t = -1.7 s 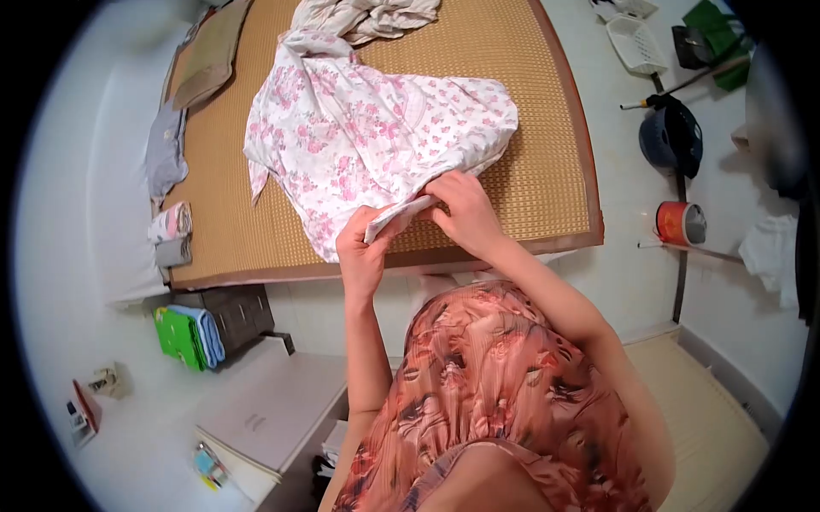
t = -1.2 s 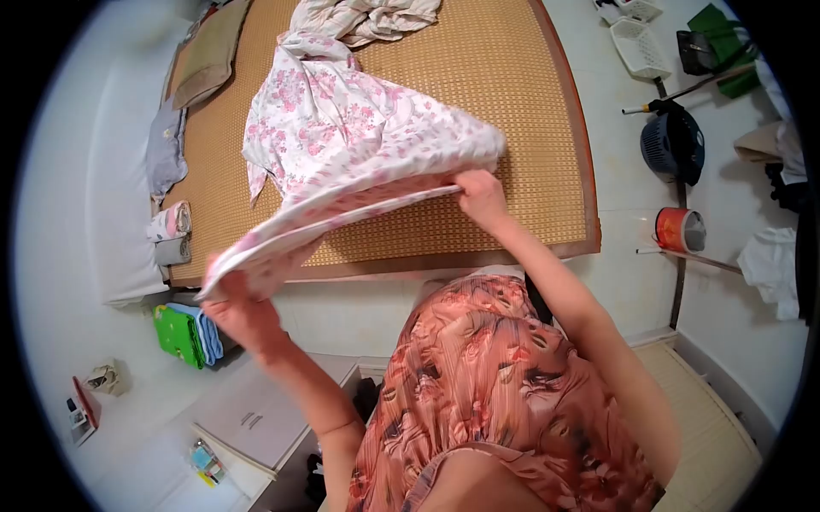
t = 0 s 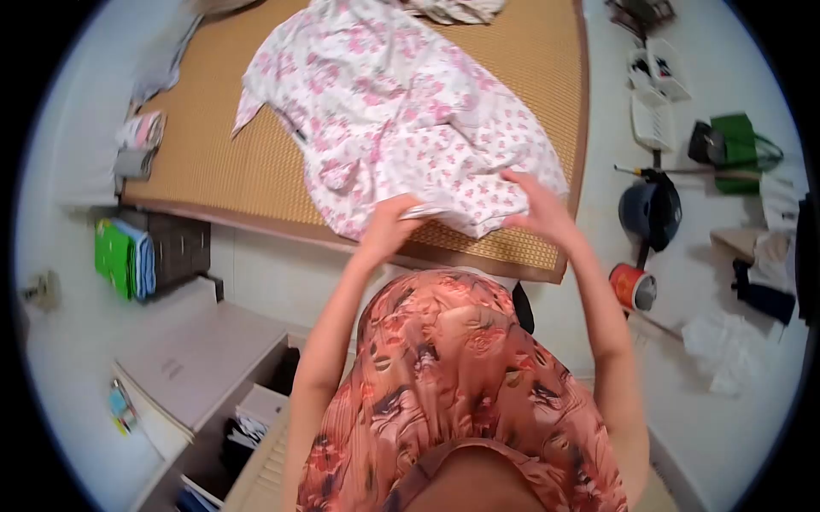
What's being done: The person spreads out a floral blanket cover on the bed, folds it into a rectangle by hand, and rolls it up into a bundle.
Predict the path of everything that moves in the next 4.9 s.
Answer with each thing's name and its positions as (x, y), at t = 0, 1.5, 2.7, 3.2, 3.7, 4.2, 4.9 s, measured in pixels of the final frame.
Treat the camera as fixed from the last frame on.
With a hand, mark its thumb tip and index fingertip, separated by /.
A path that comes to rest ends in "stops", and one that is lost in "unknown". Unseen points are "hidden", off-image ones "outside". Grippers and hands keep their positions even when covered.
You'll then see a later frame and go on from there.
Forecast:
pink floral blanket cover: (391, 122) (374, 111) (391, 123) (410, 99) (475, 83) (461, 137) (505, 122)
left hand: (424, 220)/(425, 211) (420, 188)/(401, 153) (388, 204)/(395, 198) (403, 154)/(404, 148) (311, 86)/(310, 87) (303, 107)/(298, 106) (315, 181)/(328, 166)
right hand: (506, 215)/(506, 177) (666, 203)/(659, 190) (731, 276)/(727, 258) (745, 326)/(742, 300) (725, 212)/(718, 206) (671, 119)/(672, 120) (666, 272)/(668, 260)

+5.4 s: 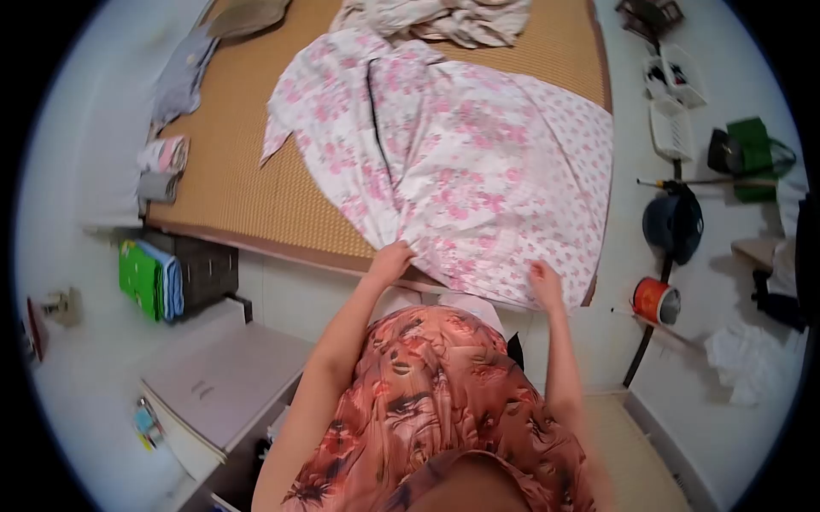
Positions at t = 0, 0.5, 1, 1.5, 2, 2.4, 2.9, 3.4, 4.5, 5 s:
pink floral blanket cover: (448, 160) (388, 151) (389, 138) (379, 119) (368, 128) (320, 133) (308, 150) (326, 166) hidden (320, 114)
left hand: (408, 262)/(412, 257) (384, 230)/(377, 217) (344, 194)/(335, 192) (347, 178)/(349, 174) (294, 133)/(299, 131) (225, 206)/(227, 200) (279, 90)/(277, 76) (254, 160)/(257, 156) unknown
right hand: (529, 276)/(533, 265) (429, 251)/(417, 241) (402, 257)/(406, 247) (337, 160)/(348, 150) (358, 239)/(362, 237) (347, 107)/(353, 78) (362, 216)/(363, 212) (368, 187)/(374, 185) unknown

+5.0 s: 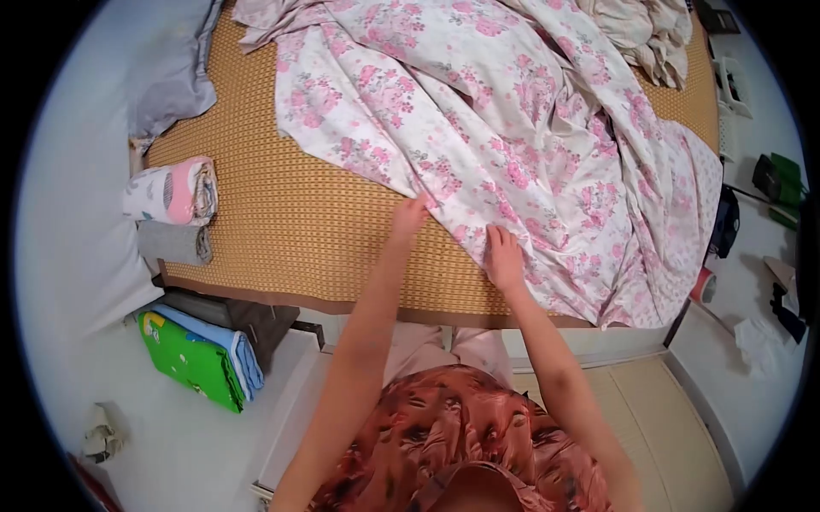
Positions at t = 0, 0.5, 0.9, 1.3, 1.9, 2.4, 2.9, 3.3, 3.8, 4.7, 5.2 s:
pink floral blanket cover: (500, 141) (483, 159) (411, 178) (295, 225) (320, 233) (407, 214) (514, 246) (557, 249) (555, 211) (460, 121) (457, 158)
left hand: (421, 194)/(425, 199) (254, 180)/(268, 157) (269, 285)/(264, 277) (238, 296)/(239, 279) (193, 306)/(178, 296) (268, 285)/(263, 270) (484, 338)/(499, 325) (510, 319)/(529, 308) (497, 308)/(507, 289) (470, 196)/(472, 153) (447, 185)/(449, 170)
right hand: (490, 254)/(491, 229) (533, 317)/(527, 314) (493, 304)/(493, 294) (267, 327)/(252, 308) (278, 342)/(268, 332) (399, 361)/(399, 351) (562, 345)/(566, 341) (620, 319)/(631, 311) (609, 327)/(608, 318) (557, 60)/(553, 34) (585, 308)/(570, 291)

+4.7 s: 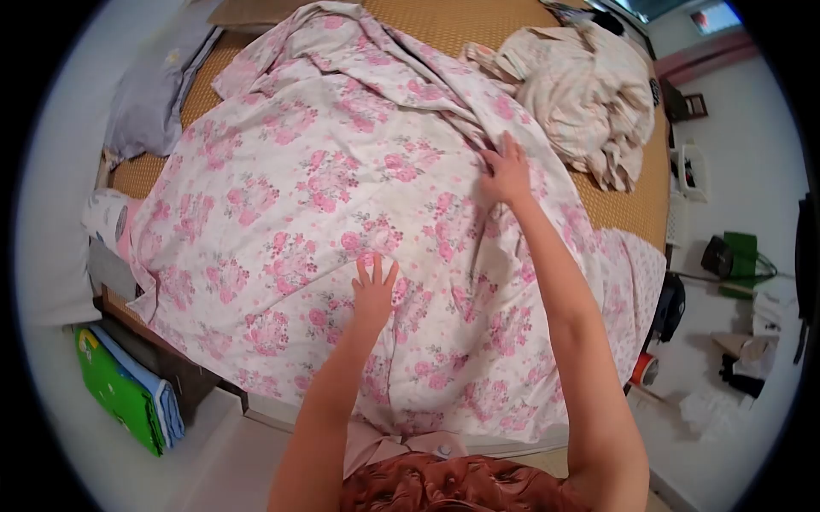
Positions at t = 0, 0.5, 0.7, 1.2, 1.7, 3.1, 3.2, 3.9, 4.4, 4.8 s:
pink floral blanket cover: (384, 230) (368, 274) (360, 315) (259, 334) (167, 349) (151, 309) (156, 312) (149, 419) (129, 422) (121, 408)
left hand: (388, 303)/(393, 262) (364, 292)/(370, 276) (294, 343)/(309, 333) (281, 368)/(277, 353) (166, 348)/(175, 330) (128, 303)/(124, 291) (129, 303)/(125, 291) (116, 399)/(117, 383) (107, 388)/(111, 376) (104, 386)/(108, 374)
right hand: (493, 174)/(496, 145) (472, 434)/(454, 420) (458, 447)/(449, 432) (281, 381)/(289, 357) (173, 367)/(161, 345) (146, 342)/(148, 330) (149, 345)/(151, 334) (129, 408)/(127, 393) (111, 409)/(111, 389) (119, 394)/(119, 381)

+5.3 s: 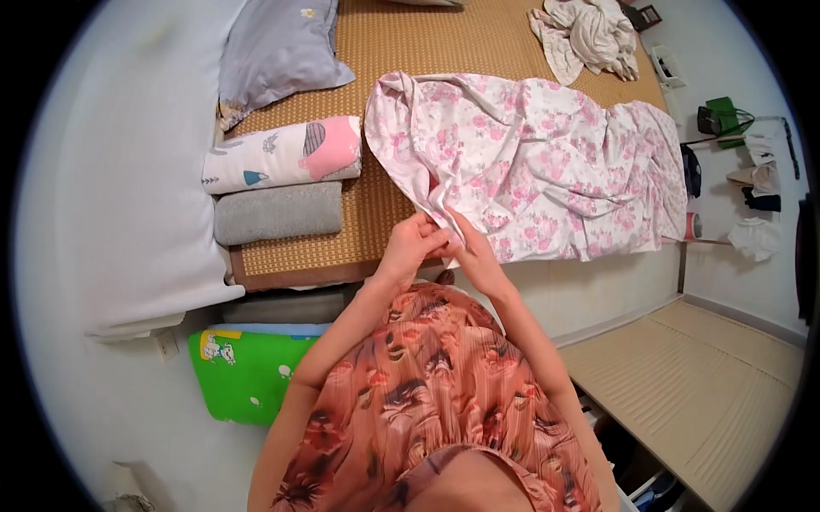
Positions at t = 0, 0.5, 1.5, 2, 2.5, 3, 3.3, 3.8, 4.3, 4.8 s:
pink floral blanket cover: (525, 166) (535, 143) (434, 128) (414, 144) (431, 153) (418, 153) (408, 134) (414, 128) (465, 161) (437, 183)
left hand: (447, 230)/(450, 220) (399, 129)/(410, 130) (243, 86)/(238, 84) (311, 181)/(315, 179) (330, 198)/(331, 196) (286, 220)/(277, 218) (297, 178)/(298, 177) (239, 106)/(226, 100) (319, 263)/(310, 258) (344, 282)/(335, 270)
right hand: (449, 233)/(445, 210) (508, 273)/(491, 261) (381, 264)/(353, 249) (365, 267)/(338, 258) (356, 272)/(329, 266) (341, 282)/(314, 278) (358, 255)/(341, 249) (369, 254)/(358, 252) (346, 257)/(339, 251) (354, 287)/(336, 277)

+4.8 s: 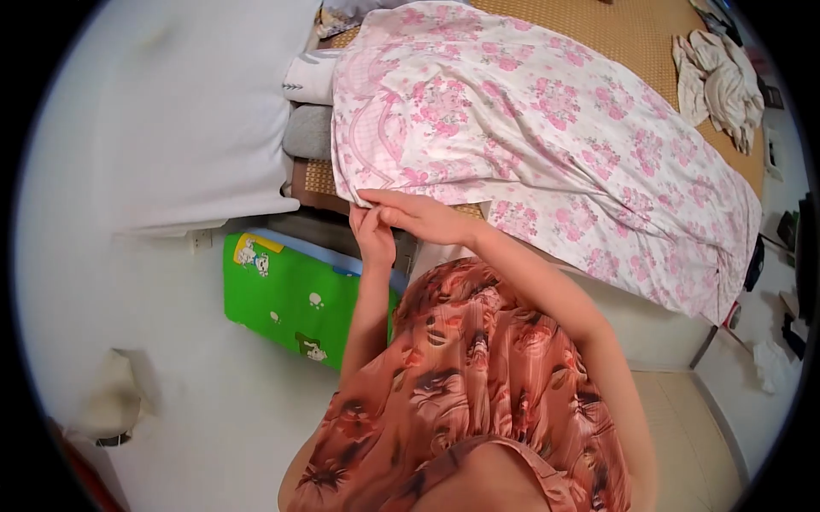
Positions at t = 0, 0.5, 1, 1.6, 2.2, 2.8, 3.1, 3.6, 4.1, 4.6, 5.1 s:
pink floral blanket cover: (538, 141) (536, 149) (579, 162) (587, 162) (578, 169) (598, 180) (562, 169) (578, 177) (553, 174) (567, 175) (573, 176)
left hand: (374, 204)/(369, 185) (335, 188)/(355, 179) (342, 159)/(358, 158) (324, 120)/(338, 109) (319, 134)/(330, 122) (301, 140)/(317, 127) (274, 170)/(281, 166) (494, 209)/(494, 204) (499, 193)/(498, 194) (505, 193)/(506, 184) (511, 164)/(512, 165)
right hand: (383, 217)/(367, 194) (375, 184)/(373, 177) (388, 185)/(375, 166) (550, 154)/(562, 131) (529, 228)/(523, 218) (537, 218)/(538, 208) (487, 236)/(485, 228) (555, 275)/(554, 268) (596, 239)/(594, 237) (627, 231)/(619, 217) (621, 206)/(616, 209)

